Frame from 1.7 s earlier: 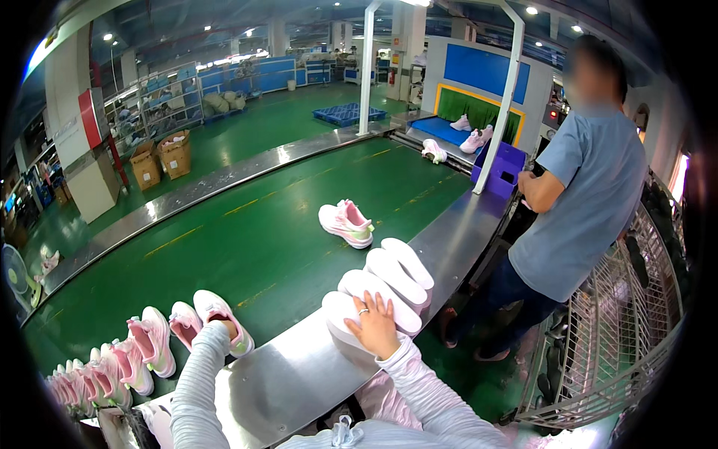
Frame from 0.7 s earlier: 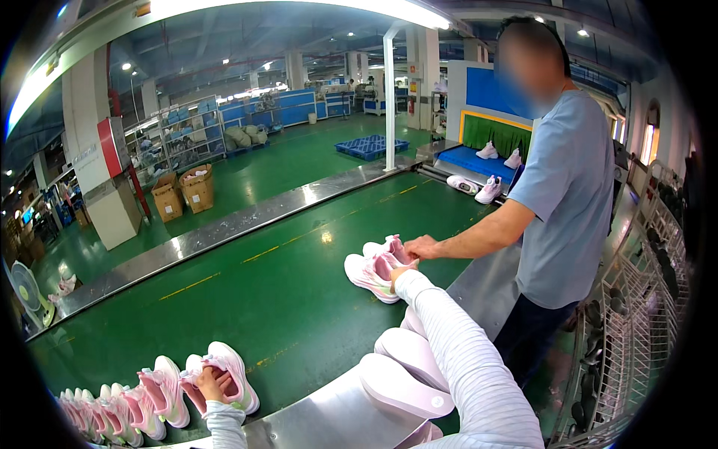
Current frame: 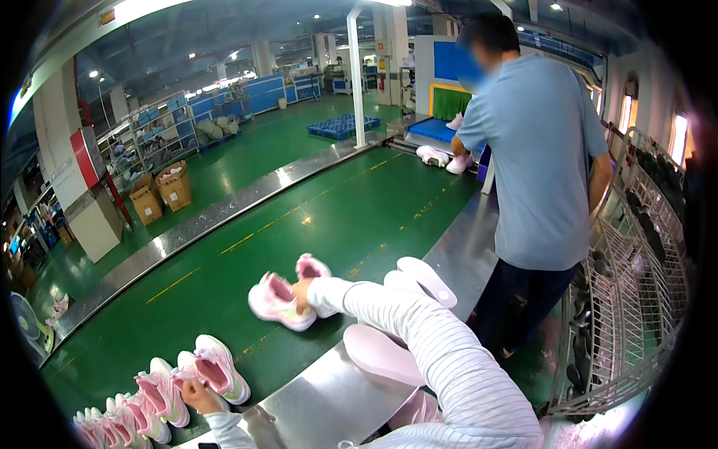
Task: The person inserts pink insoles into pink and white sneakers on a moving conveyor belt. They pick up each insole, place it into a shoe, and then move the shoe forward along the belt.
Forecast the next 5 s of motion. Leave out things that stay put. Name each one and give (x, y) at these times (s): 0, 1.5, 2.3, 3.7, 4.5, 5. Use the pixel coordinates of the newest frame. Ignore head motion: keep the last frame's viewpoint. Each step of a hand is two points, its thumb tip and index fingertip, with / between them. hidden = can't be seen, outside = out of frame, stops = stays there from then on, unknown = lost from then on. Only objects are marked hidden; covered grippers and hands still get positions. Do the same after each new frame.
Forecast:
pink and white sneaker: (280, 303) (266, 343) (249, 334) (260, 345) (248, 347) (248, 347)
pink and white sneaker: (314, 273) (289, 323) stops
pink insole: hidden hidden (419, 310) (401, 303) (343, 322) (291, 320)
left hand: (192, 379)/(199, 386) (253, 329)/(250, 330) (247, 332)/(252, 333) (260, 337)/(255, 338) (281, 321)/(273, 317) (279, 311)/(275, 316)
right hand: (301, 315)/(299, 302) (303, 340)/(304, 336) (251, 338)/(252, 336) (412, 321)/(412, 293) (331, 318)/(332, 325) (291, 326)/(298, 323)

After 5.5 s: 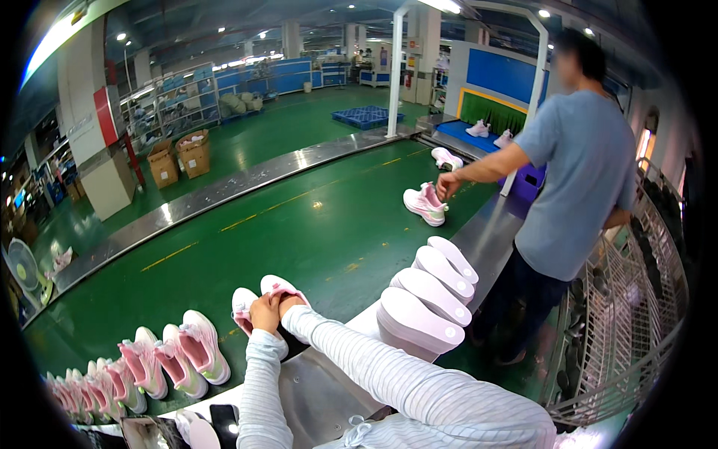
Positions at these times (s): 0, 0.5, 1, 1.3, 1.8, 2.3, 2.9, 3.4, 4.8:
pink and white sneaker: (283, 296) (287, 305) (274, 316) (268, 326) (269, 325) (264, 320) (258, 327) stops
pink and white sneaker: (425, 205) (425, 205) (425, 203) (418, 209) (375, 214) (320, 283) (315, 284) (315, 298) (306, 300)
pink insole: hidden hidden hidden hidden (444, 272) (444, 272) (436, 265) (382, 266) hidden
left hand: (278, 292)/(274, 297) (275, 296)/(263, 287) (272, 314)/(266, 307) (267, 330)/(261, 323) (271, 337)/(266, 332) (258, 330)/(253, 327) (324, 305)/(318, 289) (307, 281)/(293, 272) (304, 296)/(304, 282)
right hand: (272, 302)/(275, 294) (272, 315)/(274, 314) (419, 217)/(421, 218) (429, 225)/(430, 214) (384, 212)/(383, 210) (335, 305)/(325, 283) (440, 284)/(440, 259) (395, 282)/(391, 273) (294, 291)/(296, 291)

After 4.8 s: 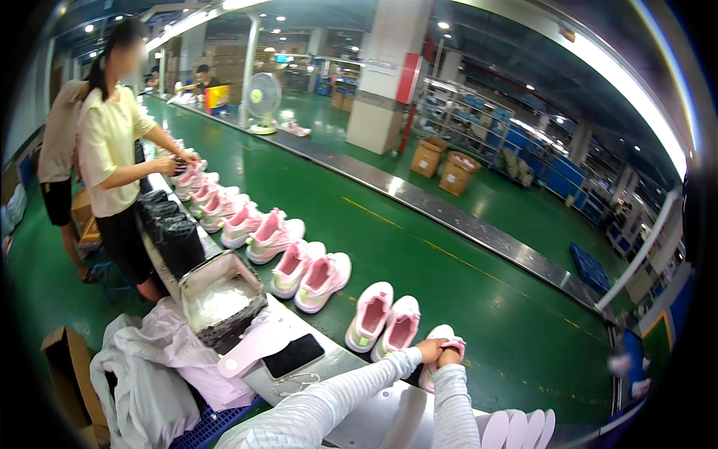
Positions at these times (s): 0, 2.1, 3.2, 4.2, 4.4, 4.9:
pink and white sneaker: (440, 354) (417, 339) (448, 345) stops
pink and white sneaker: hidden hidden (480, 369) (456, 363) (458, 364) (457, 357)
pink insole: (546, 429) (546, 429) (546, 429) (562, 415) (506, 395) hidden
left hand: (441, 349)/(452, 342) (423, 336)/(417, 333) (458, 387)/(474, 371) (465, 345)/(461, 342) (469, 344)/(458, 345) (467, 344)/(454, 347)
right hand: (442, 339)/(441, 341) (417, 438)/(414, 434) (480, 374)/(480, 366) (549, 420)/(559, 419) (510, 397)/(507, 397) (452, 356)/(454, 359)

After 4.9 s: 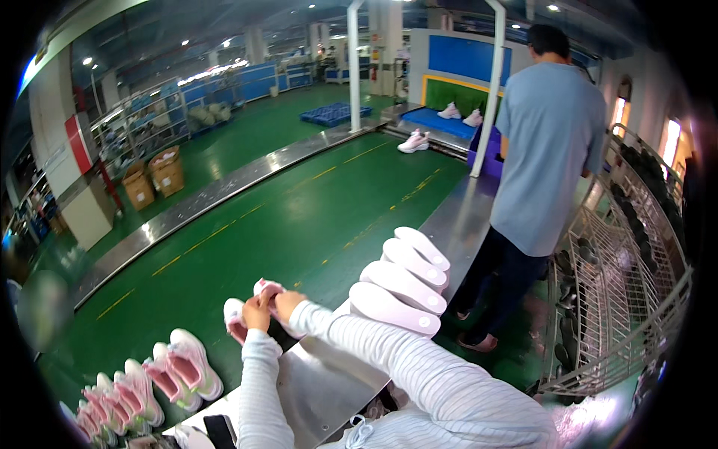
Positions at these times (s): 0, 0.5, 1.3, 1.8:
pink and white sneaker: (277, 303) (272, 302) (268, 307) (270, 318)
left hand: (266, 290)/(266, 300) (264, 296)/(263, 307) (259, 299)/(255, 302) (278, 329)/(274, 324)
right hand: (272, 309)/(279, 306) (265, 309)/(267, 307) (263, 317)/(261, 312) (353, 373)/(351, 369)

